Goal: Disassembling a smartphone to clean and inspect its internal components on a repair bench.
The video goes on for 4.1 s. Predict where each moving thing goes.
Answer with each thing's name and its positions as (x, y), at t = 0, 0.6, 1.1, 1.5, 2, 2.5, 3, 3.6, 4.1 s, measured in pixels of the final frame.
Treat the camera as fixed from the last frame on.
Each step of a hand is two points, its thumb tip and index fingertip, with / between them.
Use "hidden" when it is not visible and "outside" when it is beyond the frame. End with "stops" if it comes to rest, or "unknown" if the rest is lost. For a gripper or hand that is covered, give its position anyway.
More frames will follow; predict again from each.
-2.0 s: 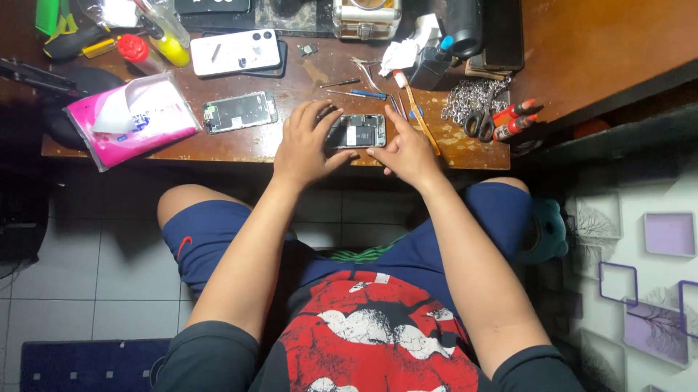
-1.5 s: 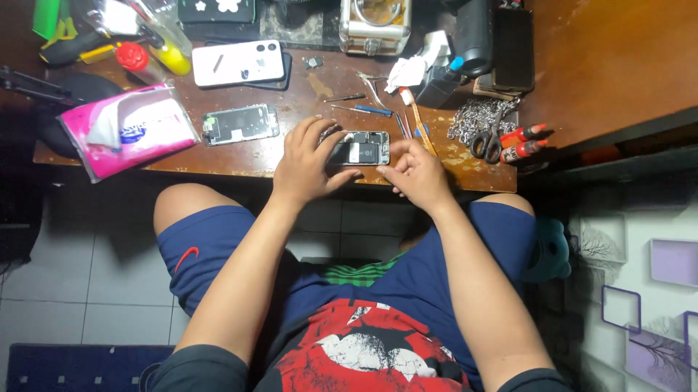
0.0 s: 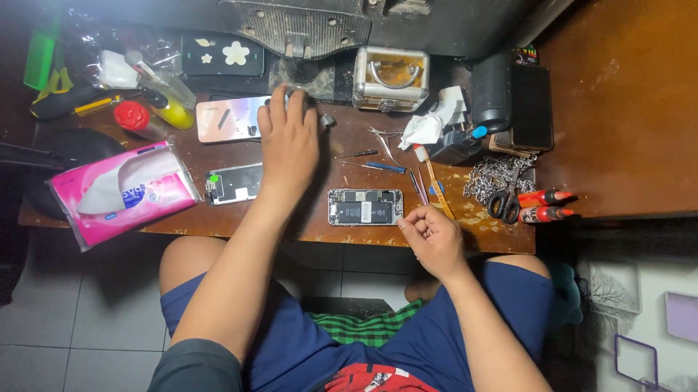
small black and silver phone component: (326, 120) (325, 153) (346, 204) (384, 205) (373, 210) (351, 211) (353, 206) (367, 217) (363, 210)
orange toothbrush: (435, 183) (435, 183) (435, 183) (435, 183) (435, 183) (435, 182) (467, 201) (392, 233) (394, 232)
left hand: (320, 123)/(310, 118) (316, 158)/(328, 156) (339, 197)/(351, 209) (353, 196)/(361, 219) (338, 191)/(382, 180) (303, 186)/(370, 177) (342, 220)/(369, 177) (368, 226)/(383, 185) (363, 221)/(372, 178)
right hand: (404, 219)/(409, 222) (387, 224)/(396, 213) (384, 196)/(378, 192) (396, 198)/(394, 201) (385, 203)/(385, 204) (434, 203)/(448, 198) (469, 228)/(477, 226) (410, 255)/(400, 237) (410, 255)/(400, 237)

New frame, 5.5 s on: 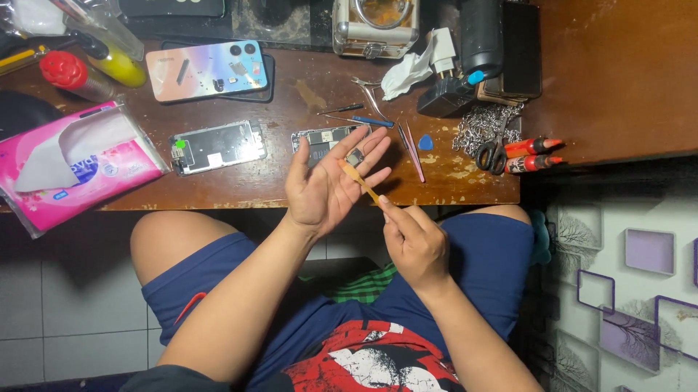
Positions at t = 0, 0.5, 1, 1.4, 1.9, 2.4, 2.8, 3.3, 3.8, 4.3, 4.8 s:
small black and silver phone component: (354, 158) (352, 169) (352, 170) (354, 167) (352, 169) (353, 161) (351, 158) (361, 178) (364, 170) (366, 163) (356, 160)
orange toothbrush: (374, 197) (385, 191) (385, 191) (390, 186) (387, 192) (377, 198) (378, 195) (373, 175) (378, 167) (402, 162) (390, 189)
left hand: (296, 140)/(367, 126) (290, 143)/(372, 130) (291, 143)/(372, 131) (288, 145)/(369, 129) (285, 144)/(366, 129) (281, 143)/(357, 122) (276, 143)/(348, 115) (321, 156)/(377, 140) (304, 151)/(386, 152) (355, 169)/(375, 142) (357, 170)/(370, 136)
right hand: (395, 215)/(381, 200) (402, 211)/(392, 194) (399, 210)/(389, 195) (402, 207)/(392, 192) (397, 211)/(387, 196) (389, 216)/(378, 201) (391, 215)/(380, 200) (376, 186)/(378, 176) (384, 180)/(384, 177) (412, 184)/(403, 158) (399, 208)/(389, 186)

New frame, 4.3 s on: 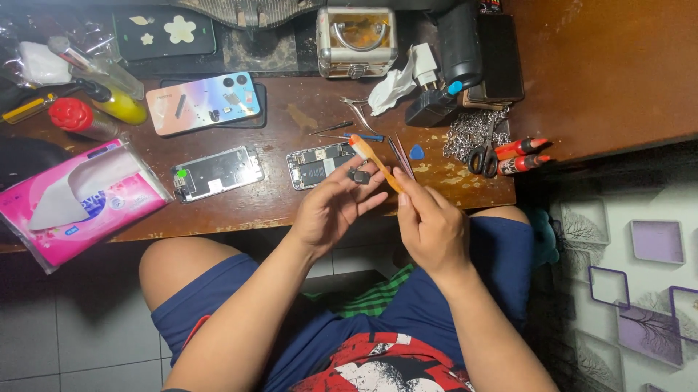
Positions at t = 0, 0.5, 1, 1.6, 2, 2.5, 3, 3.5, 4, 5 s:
small black and silver phone component: (359, 176) (349, 175) (353, 177) (345, 171) (349, 170) (349, 171) (350, 170) (331, 172) (293, 173) (355, 186)
orange toothbrush: (386, 174) (379, 200) (378, 199) (375, 199) (383, 192) (381, 194) (378, 196) (407, 176) (314, 98) (323, 84)
left hand: (348, 184)/(366, 156) (350, 184)/(360, 151) (351, 192)/(364, 152) (346, 193)/(357, 147) (345, 192)/(359, 146) (345, 194)/(358, 146) (344, 197)/(358, 148) (321, 163)/(343, 148) (269, 151)/(301, 150) (347, 193)/(338, 146)
right hand: (402, 193)/(391, 170) (394, 217)/(382, 197) (392, 216)/(380, 196) (391, 218)/(378, 196) (397, 212)/(385, 190) (393, 214)/(383, 192) (389, 214)/(378, 192) (429, 197)/(418, 180) (332, 102)/(325, 101) (351, 196)/(362, 181)

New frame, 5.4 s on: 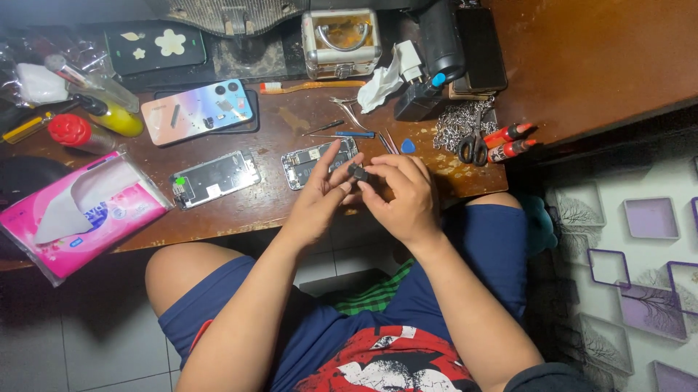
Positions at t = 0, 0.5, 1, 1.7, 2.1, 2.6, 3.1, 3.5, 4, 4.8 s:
opened smartphone body with exposed battery: (318, 162) (321, 162) (324, 161) (324, 162) (329, 162) (333, 159) (325, 151) (295, 153) stops
small black and silver phone component: (359, 173) (360, 169) (357, 170) (355, 171) (353, 167) (353, 165) (356, 156) (337, 162) stops
left hand: (346, 189)/(336, 141) (280, 156)/(287, 159) (309, 167)/(318, 156) (325, 183)/(320, 152) (327, 182)/(329, 152) (328, 180)/(325, 137) (316, 160)/(308, 147) (293, 150)/(297, 133) (316, 161)/(301, 143) (321, 165)/(304, 147)
right hand: (361, 180)/(368, 170) (360, 177)/(367, 167) (356, 176)/(362, 168) (355, 177)/(361, 169) (353, 176)/(358, 166) (352, 176)/(353, 160) (354, 167)/(358, 154) (341, 169)/(347, 154) (342, 172)/(344, 161) (340, 173)/(343, 161)

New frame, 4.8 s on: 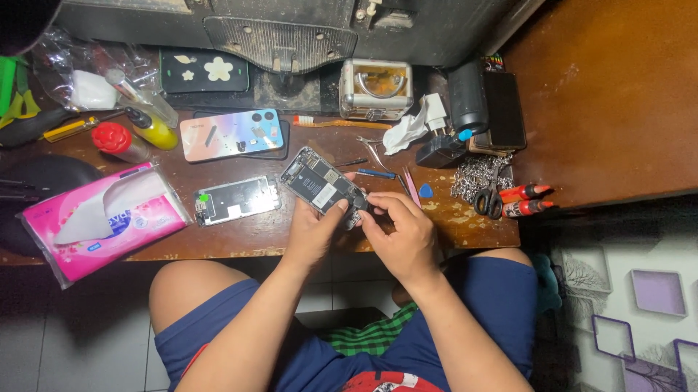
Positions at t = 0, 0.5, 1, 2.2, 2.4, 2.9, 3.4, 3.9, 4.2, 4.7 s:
opened smartphone body with exposed battery: (324, 187) (314, 186) (332, 195) (331, 195) (336, 200) (339, 200) (334, 196) (337, 195) (335, 193) (333, 190)
small black and silver phone component: (361, 204) (358, 206) (370, 210) (376, 208) (380, 211) (364, 222) (365, 222) (366, 219) stops
left hand: (344, 200)/(329, 181) (337, 186)/(321, 178) (363, 213)/(336, 188) (364, 219)/(336, 189) (354, 201)/(343, 189) (345, 214)/(340, 191) (349, 209)/(341, 187) (353, 206)/(342, 187) (353, 207)/(339, 185) (350, 209)/(342, 181)
right hand: (363, 211)/(368, 200) (364, 215)/(370, 203) (376, 218)/(378, 201) (389, 207)/(386, 203) (392, 207)/(387, 200) (372, 218)/(369, 204) (373, 221)/(374, 213) (377, 215)/(380, 211) (369, 221)/(375, 215) (363, 225)/(367, 215)

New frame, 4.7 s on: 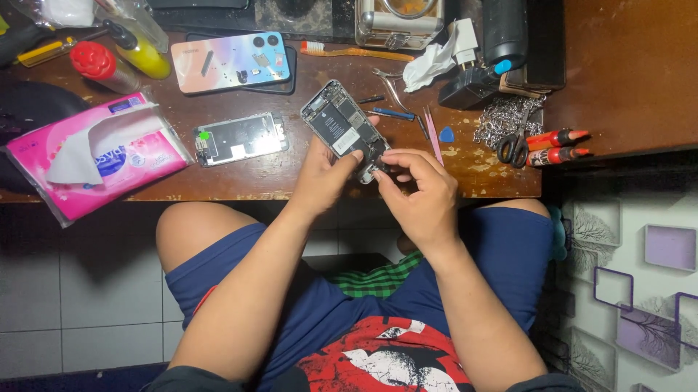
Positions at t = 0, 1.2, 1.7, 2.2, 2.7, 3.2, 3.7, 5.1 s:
small black and silver phone component: (376, 161) (402, 158) (397, 161) (381, 160) (374, 176) (378, 178) (392, 165) (370, 164)
left hand: (363, 152)/(355, 121) (360, 150)/(342, 109) (353, 149)/(344, 119) (379, 164)/(377, 161) (370, 169)/(371, 175) (377, 166)/(367, 182) (393, 183)/(392, 155) (372, 178)/(370, 153)
right hand: (377, 170)/(383, 158) (415, 163)/(413, 141) (405, 165)/(402, 146) (389, 168)/(392, 147) (389, 163)/(381, 164) (391, 166)/(390, 167) (410, 155)/(407, 156) (385, 166)/(384, 156)

